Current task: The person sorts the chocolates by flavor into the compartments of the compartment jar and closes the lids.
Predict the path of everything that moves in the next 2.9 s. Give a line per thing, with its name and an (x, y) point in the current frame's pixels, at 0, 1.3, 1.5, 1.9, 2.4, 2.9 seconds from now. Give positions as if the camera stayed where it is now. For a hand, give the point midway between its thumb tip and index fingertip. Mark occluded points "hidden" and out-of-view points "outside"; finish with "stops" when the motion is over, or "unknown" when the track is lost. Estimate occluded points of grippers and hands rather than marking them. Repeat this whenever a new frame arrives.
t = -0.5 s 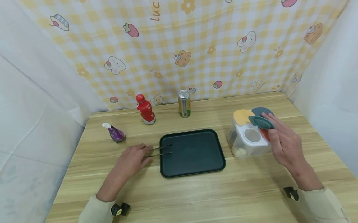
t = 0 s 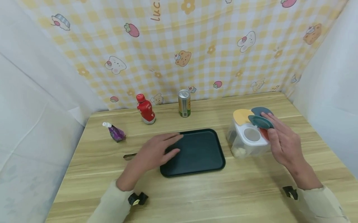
teal flip lid of the compartment jar: (261, 122) (257, 128) (254, 132) (253, 134) (251, 134) hidden
left hand: (180, 145) (249, 124) (248, 125) (247, 124) (251, 123) unknown
right hand: (265, 124) (263, 129) (263, 130) (261, 129) (259, 130) unknown

